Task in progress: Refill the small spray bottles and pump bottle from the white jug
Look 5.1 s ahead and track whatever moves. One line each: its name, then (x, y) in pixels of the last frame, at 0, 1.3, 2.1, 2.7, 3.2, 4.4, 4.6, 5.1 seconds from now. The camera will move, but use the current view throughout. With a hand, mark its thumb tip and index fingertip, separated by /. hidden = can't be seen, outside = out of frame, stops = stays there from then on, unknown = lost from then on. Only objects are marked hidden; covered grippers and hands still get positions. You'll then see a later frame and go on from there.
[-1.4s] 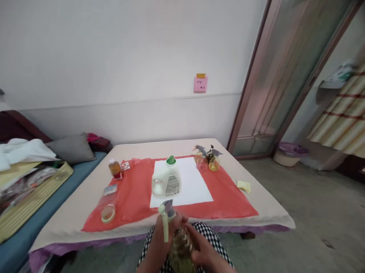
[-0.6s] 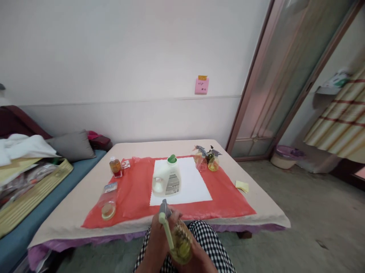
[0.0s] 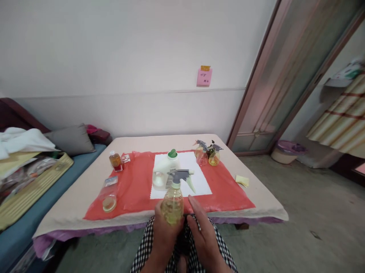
yellow clear spray bottle: (173, 206) (156, 165) (162, 143) (164, 142) (156, 153) (190, 204) (190, 203) (192, 200)
gray and green spray head: (180, 176) (243, 190) (237, 196) (231, 189) (239, 185) (229, 194) (228, 189) (222, 181)
left hand: (181, 213)/(166, 200) (153, 164)/(150, 164) (165, 143)/(158, 134) (166, 142)/(160, 130) (153, 149)/(149, 147) (179, 200)/(177, 191) (188, 212)/(172, 193) (180, 206)/(173, 192)
right hand: (186, 215)/(188, 199) (233, 189)/(231, 184) (227, 197)/(222, 191) (218, 186)/(218, 178) (222, 182)/(223, 172) (221, 196)/(207, 184) (220, 188)/(208, 185) (215, 181)/(206, 180)

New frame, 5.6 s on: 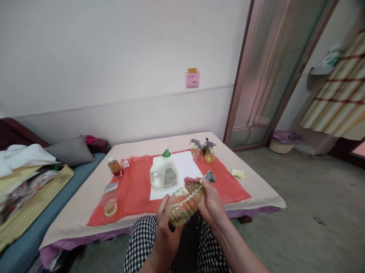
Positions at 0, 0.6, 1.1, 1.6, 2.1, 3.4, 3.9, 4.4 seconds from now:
yellow clear spray bottle: (185, 203) (189, 200) (191, 198) (189, 193) (187, 186) (179, 176) (181, 176) (182, 180)
gray and green spray head: (209, 177) (212, 178) (211, 175) (210, 173) (208, 171) (200, 169) stops
left hand: (181, 217)/(174, 203) (185, 213)/(177, 197) (179, 201)/(182, 195) (175, 198)/(181, 193) unknown
right hand: (203, 178)/(197, 180) (205, 176)/(200, 180) (206, 173)/(202, 178) (204, 171)/(200, 177) (202, 169)/(199, 174) (193, 165)/(191, 171) stops

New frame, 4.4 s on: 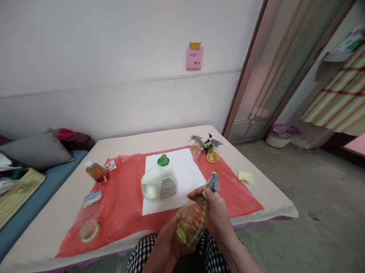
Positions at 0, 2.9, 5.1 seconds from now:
yellow clear spray bottle: (191, 221) (140, 160) (140, 160)
gray and green spray head: (213, 184) (136, 149) (136, 149)
pink clear spray bottle: (200, 156) (200, 157) (137, 179)
blue-gray spray head: (201, 143) (200, 145) (217, 171)
left hand: (178, 221)/(181, 208) (147, 190)/(137, 186) (134, 180)/(128, 175)
right hand: (206, 187)/(199, 193) (199, 147)/(200, 146) (213, 174)/(206, 177)

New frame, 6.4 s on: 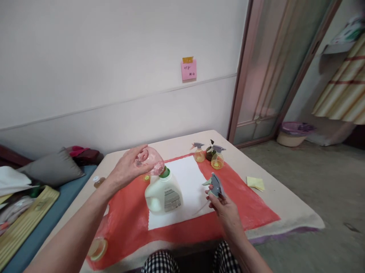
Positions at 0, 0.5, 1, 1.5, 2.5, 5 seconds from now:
pink clear spray bottle: (151, 161) (138, 183) (147, 205) (160, 207) (165, 216) hidden
blue-gray spray head: (216, 186) (215, 181) (194, 183) (187, 190) (193, 191) hidden
left hand: (152, 163)/(147, 146) (129, 185)/(128, 177) (132, 208)/(135, 199) (146, 207)/(150, 199) (157, 217)/(156, 203) unknown
right hand: (209, 193)/(210, 187) (209, 186)/(211, 180) (194, 186)/(196, 179) (183, 199)/(184, 188) (196, 200)/(192, 190) (210, 190)/(211, 187)

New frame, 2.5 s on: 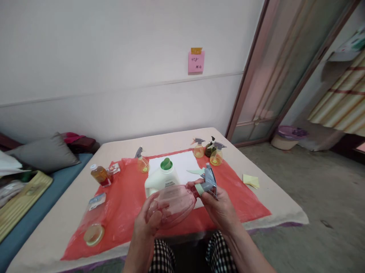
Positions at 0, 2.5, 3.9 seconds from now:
pink clear spray bottle: (172, 206) hidden (140, 176)
blue-gray spray head: (208, 181) hidden (134, 164)
yellow clear spray bottle: (216, 158) (216, 158) (196, 215)
gray and green spray head: (219, 146) (219, 146) (212, 176)
right hand: (203, 191)/(197, 182) (211, 184)/(211, 181) (211, 186)/(202, 180)

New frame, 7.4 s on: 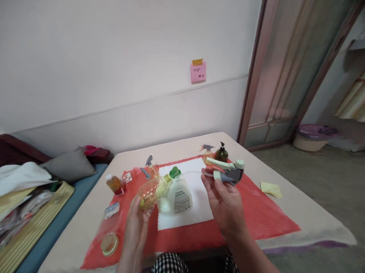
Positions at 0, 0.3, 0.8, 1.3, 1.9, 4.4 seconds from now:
yellow clear spray bottle: (153, 193) (161, 198) (179, 204) (189, 207) (192, 214) (151, 193)
gray and green spray head: (230, 173) (216, 177) (210, 181) (217, 175) (218, 178) (141, 187)
dark green pump bottle: (221, 155) (221, 155) (221, 155) (221, 155) (221, 155) (218, 165)
left hand: (141, 195)/(144, 191) (146, 201)/(149, 193) (165, 207)/(166, 195) (193, 228)/(171, 205) (187, 231)/(173, 203) (184, 222)/(175, 208)
right hand: (216, 176)/(214, 170) (203, 181)/(200, 175) (201, 187)/(195, 184) (212, 183)/(201, 182) (212, 187)/(204, 186) (224, 154)/(225, 154)

